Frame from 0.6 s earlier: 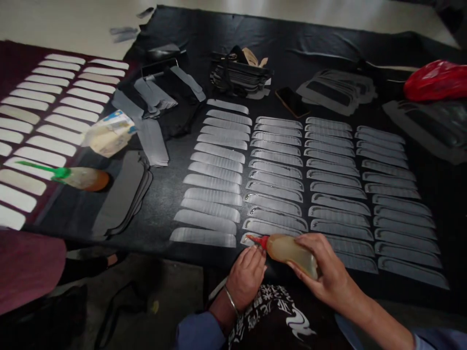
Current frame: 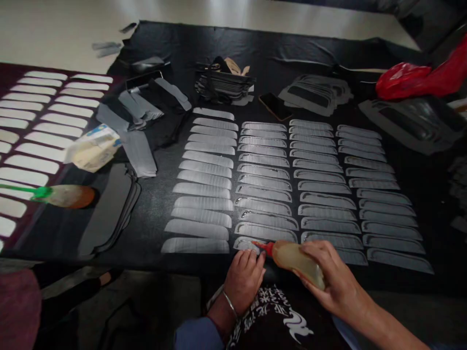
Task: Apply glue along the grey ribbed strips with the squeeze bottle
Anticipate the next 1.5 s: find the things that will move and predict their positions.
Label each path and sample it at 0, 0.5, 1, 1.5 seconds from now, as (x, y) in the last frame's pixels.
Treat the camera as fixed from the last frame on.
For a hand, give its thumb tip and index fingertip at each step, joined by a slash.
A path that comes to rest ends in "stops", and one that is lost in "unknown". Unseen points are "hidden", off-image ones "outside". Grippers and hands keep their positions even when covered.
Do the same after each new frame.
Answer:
red-nozzle glue squeeze bottle: (293, 259) (311, 266) (328, 274) (344, 281)
left hand: (264, 269)/(265, 255) (268, 269)/(271, 255) (273, 269)/(277, 256) (276, 270)/(285, 257)
right hand: (303, 269)/(299, 250) (322, 279)/(318, 258) (339, 288)/(336, 266) (354, 296)/(354, 274)

